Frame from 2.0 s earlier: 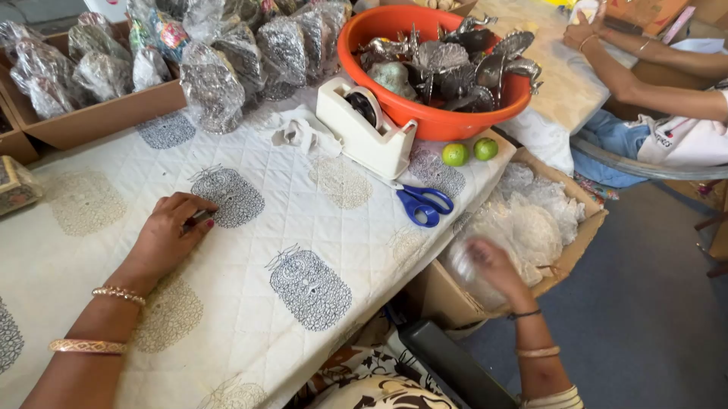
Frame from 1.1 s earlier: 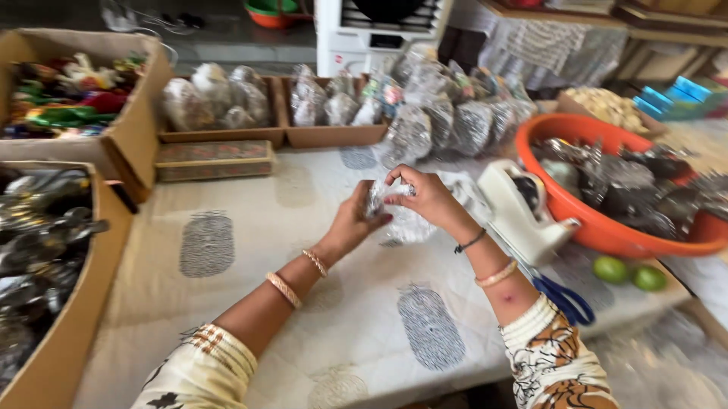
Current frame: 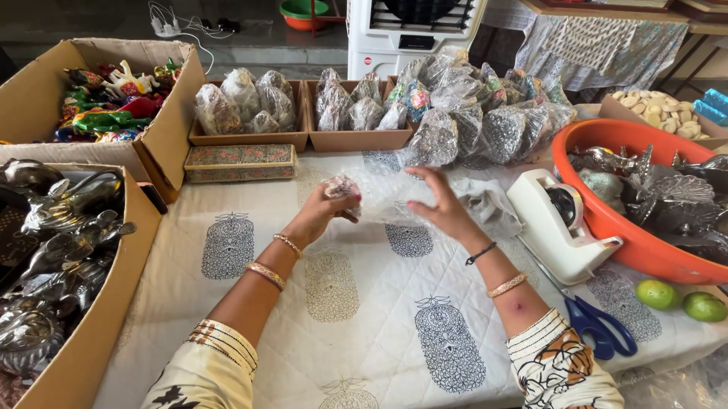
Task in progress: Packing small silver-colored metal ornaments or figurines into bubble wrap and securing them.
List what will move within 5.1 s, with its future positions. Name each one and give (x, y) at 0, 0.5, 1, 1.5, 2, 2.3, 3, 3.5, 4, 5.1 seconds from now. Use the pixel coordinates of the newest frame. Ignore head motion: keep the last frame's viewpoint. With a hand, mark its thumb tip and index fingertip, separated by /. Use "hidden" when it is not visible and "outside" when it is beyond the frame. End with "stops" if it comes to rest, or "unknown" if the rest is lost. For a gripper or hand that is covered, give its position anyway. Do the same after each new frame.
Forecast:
clear bubble wrap sheet: (381, 195) (407, 224) (417, 216) (404, 218) (401, 243) (381, 237) (366, 229) (370, 231) (373, 227) (362, 235)
left hand: (357, 200)/(354, 191) (340, 189)/(335, 175) (390, 253)/(381, 248) (380, 218)/(369, 236) (389, 251)/(398, 218) (359, 222)/(367, 216) (335, 205)/(333, 201) (373, 226)/(378, 213) (369, 244)/(379, 214) (370, 232)/(378, 209)
right hand: (406, 200)/(407, 173) (420, 184)/(419, 188) (438, 184)/(449, 186) (420, 224)/(416, 203) (414, 268)/(398, 209) (413, 266)/(399, 208) (404, 252)/(397, 208) (364, 259)/(365, 250) (367, 262)/(364, 248) (363, 285)/(368, 273)

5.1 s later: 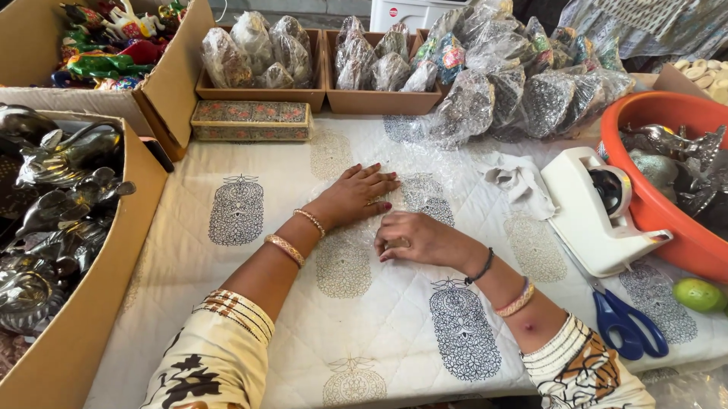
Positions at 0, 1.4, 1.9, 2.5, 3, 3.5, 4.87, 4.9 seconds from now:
clear bubble wrap sheet: (381, 210) (382, 208) (379, 211) (374, 204) (380, 203) (383, 211) (361, 209) (361, 209)
left hand: (389, 207)/(399, 182) (393, 208)/(398, 176) (394, 251)/(385, 230) (417, 220)/(417, 183) (409, 230)/(412, 190) (379, 205)/(382, 172) (132, 121)/(69, 101) (123, 129)/(61, 107)
right hand: (380, 263)/(385, 251) (389, 227)/(399, 224) (415, 205)/(425, 190) (423, 207)/(441, 200) (435, 200)/(447, 197) (441, 206)/(455, 199) (407, 217)/(411, 201) (407, 218)/(411, 201)

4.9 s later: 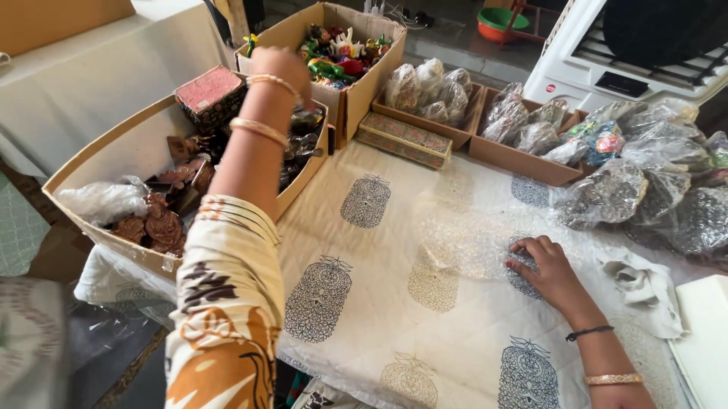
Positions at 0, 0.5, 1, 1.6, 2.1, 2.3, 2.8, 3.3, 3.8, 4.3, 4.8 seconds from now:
clear bubble wrap sheet: (472, 236) (472, 236) (472, 236) (479, 245) (520, 241) (528, 269) (461, 267) stops
silver swan figurine: (305, 118) (303, 111) (293, 103) (500, 100) (649, 283) (573, 214) (540, 233) (524, 242) (520, 245) stops
white wiping cloth: (639, 286) (639, 286) (639, 286) (639, 286) (639, 286) (639, 286) (639, 286) (639, 286) (639, 286) (618, 277) (542, 229)
left hand: (326, 106)/(298, 80) (292, 132)/(273, 100) (277, 115)/(280, 93) (470, 83)/(458, 84) (614, 269)/(608, 268) (550, 209)/(544, 208) (531, 217)/(512, 218) (420, 206)/(418, 200) (505, 265)/(506, 220) (504, 268)/(505, 233) (506, 271)/(506, 237)
right hand: (507, 264)/(516, 252) (502, 263)/(510, 253) (497, 260)/(507, 249) (486, 268)/(497, 246) (561, 248)/(548, 244) (507, 276)/(510, 237) (535, 233)/(539, 216) (535, 238)/(531, 235) (540, 246)/(555, 250) (616, 254)/(614, 245) (532, 241)/(529, 223)

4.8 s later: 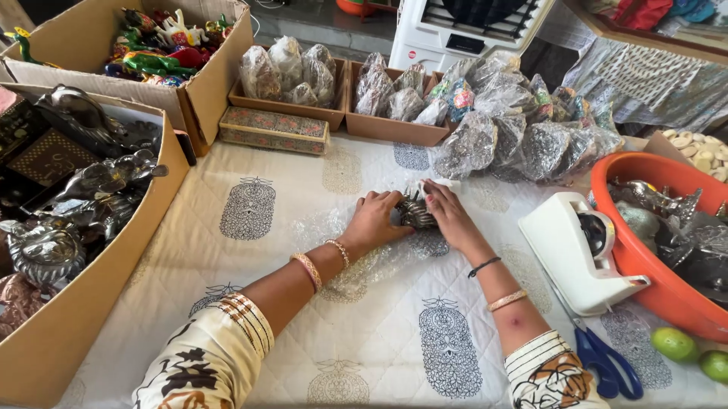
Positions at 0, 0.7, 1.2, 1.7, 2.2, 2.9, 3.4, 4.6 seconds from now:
silver swan figurine: (416, 210) (403, 209) (416, 209) (427, 211) (426, 214) (423, 212) (408, 217) (403, 200)
white wiping cloth: (430, 187) (442, 202) (444, 215) (448, 185) (449, 210) (455, 227) (433, 183) (434, 183)
left hand: (411, 235)/(404, 204) (409, 231)/(399, 206) (414, 237)/(406, 204) (411, 241)/(411, 209) (411, 244)/(420, 189) (410, 242)/(418, 189) (410, 237)/(415, 175) (408, 207)/(397, 194)
right hand: (425, 201)/(420, 184) (413, 213)/(407, 200) (442, 232)/(440, 226) (441, 197)/(440, 187) (437, 198)/(440, 183) (443, 198)/(441, 205) (410, 222)/(407, 201) (421, 226)/(418, 223)

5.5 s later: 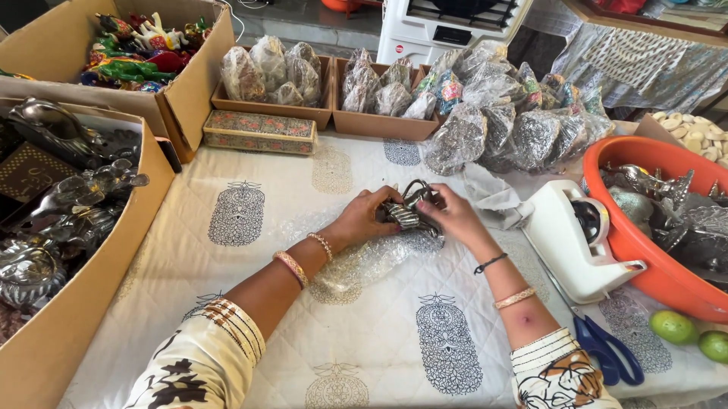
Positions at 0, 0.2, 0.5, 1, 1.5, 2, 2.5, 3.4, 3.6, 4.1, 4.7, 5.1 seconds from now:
clear bubble wrap sheet: (358, 250) (358, 250) (358, 250) (358, 250) (363, 243) (365, 242) (362, 241) (363, 230) (364, 225) (380, 222) (398, 223) (408, 226)
silver swan figurine: (409, 210) (409, 211) (412, 212) (417, 208) (443, 184) (417, 190) (379, 228) (390, 223) (391, 223) (396, 220) (392, 226) (408, 226)
left hand: (397, 233)/(399, 201) (397, 242)/(397, 199) (399, 241)/(399, 199) (398, 243)/(398, 192) (399, 209)/(395, 181) (355, 163)/(378, 164) (358, 196)/(344, 188) (348, 200)/(345, 186) (355, 185)/(351, 166) (368, 175)/(362, 160) (389, 181)/(395, 178) (409, 250)/(414, 204)
right hand: (424, 202)/(431, 187) (417, 207)/(428, 189) (423, 209)/(427, 192) (425, 204)/(428, 184) (456, 179)/(460, 165) (414, 199)/(429, 171) (381, 254)/(372, 221) (392, 251)/(387, 213) (392, 252)/(388, 204) (396, 251)/(394, 193) (416, 207)/(417, 188) (421, 205)/(431, 192)

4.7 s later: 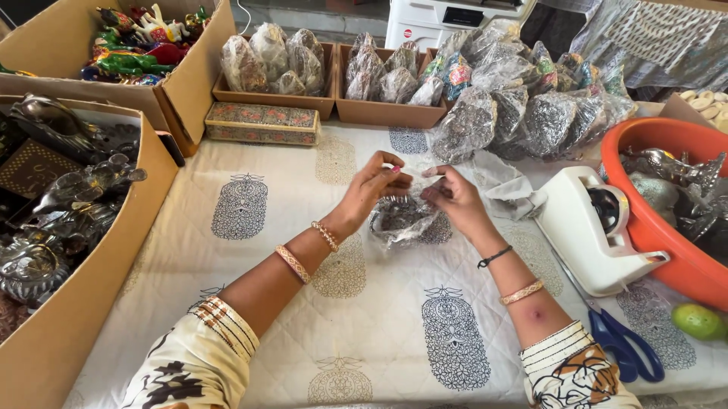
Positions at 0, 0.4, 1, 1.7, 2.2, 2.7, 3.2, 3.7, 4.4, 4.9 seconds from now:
silver swan figurine: (398, 216) (415, 216) (405, 209) (402, 210) (407, 212) (400, 213) (401, 210) (404, 201) (404, 206) (417, 204)
left hand: (394, 170)/(401, 166) (416, 240)/(420, 194) (407, 208)/(397, 168) (414, 212)/(403, 175) (415, 227)/(414, 206) (338, 161)/(326, 177) (350, 203)/(385, 186) (351, 188)/(361, 180) (388, 154)/(379, 153) (412, 212)/(412, 184)
right hand: (423, 196)/(423, 176) (428, 194)/(438, 181) (410, 221)/(414, 187) (444, 176)/(427, 163) (448, 206)/(451, 183) (443, 202)/(458, 198) (420, 214)/(431, 213) (423, 201)/(437, 200) (424, 210)/(436, 197) (440, 181)/(431, 194)

